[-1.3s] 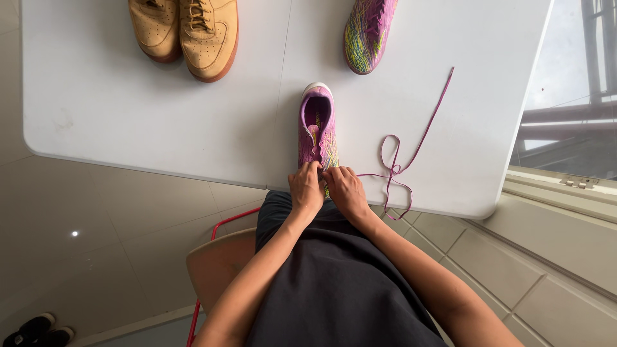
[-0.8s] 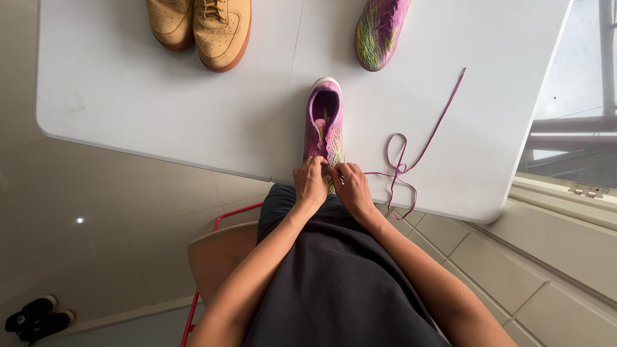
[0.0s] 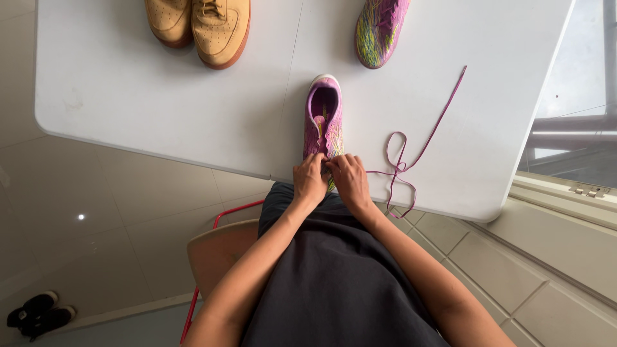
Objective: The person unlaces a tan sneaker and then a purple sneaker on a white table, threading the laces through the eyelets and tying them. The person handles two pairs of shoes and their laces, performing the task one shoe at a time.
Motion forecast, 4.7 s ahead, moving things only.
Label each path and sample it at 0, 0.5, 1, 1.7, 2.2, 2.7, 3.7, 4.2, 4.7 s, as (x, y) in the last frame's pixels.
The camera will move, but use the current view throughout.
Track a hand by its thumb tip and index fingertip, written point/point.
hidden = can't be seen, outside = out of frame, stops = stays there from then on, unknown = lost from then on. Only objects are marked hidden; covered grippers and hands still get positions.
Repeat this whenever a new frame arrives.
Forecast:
purple sneaker with yellow-green toe: (323, 133) (325, 134) (327, 134) (335, 135) (335, 132) (340, 130) (336, 127) stops
left hand: (328, 173)/(324, 158) (317, 172)/(325, 152) (323, 160)/(327, 152) (304, 133)/(305, 133) (318, 150)/(314, 141) (317, 154)/(332, 143) (322, 156)/(328, 144) (322, 156)/(320, 134) (322, 156)/(318, 137)
right hand: (329, 165)/(333, 163) (333, 163)/(336, 159) (334, 160)/(336, 153) (329, 161)/(331, 151) (343, 138)/(335, 132) (351, 143)/(350, 136) (330, 153)/(326, 152) (333, 150)/(330, 149) (336, 149)/(334, 148)

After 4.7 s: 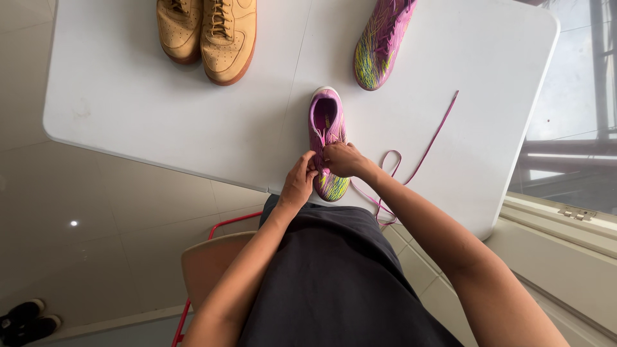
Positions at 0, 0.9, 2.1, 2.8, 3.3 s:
pink shoelace: (389, 179) (380, 192) (388, 186) (382, 179) (301, 154)
left hand: (317, 170)/(314, 151) (316, 166)/(315, 153) (266, 131)/(259, 137) (220, 96)/(218, 99) (95, 13)/(94, 18)
right hand: (330, 164)/(329, 163) (330, 162)/(328, 164) (324, 179)/(341, 151) (319, 176)/(338, 149) (314, 175)/(335, 152)

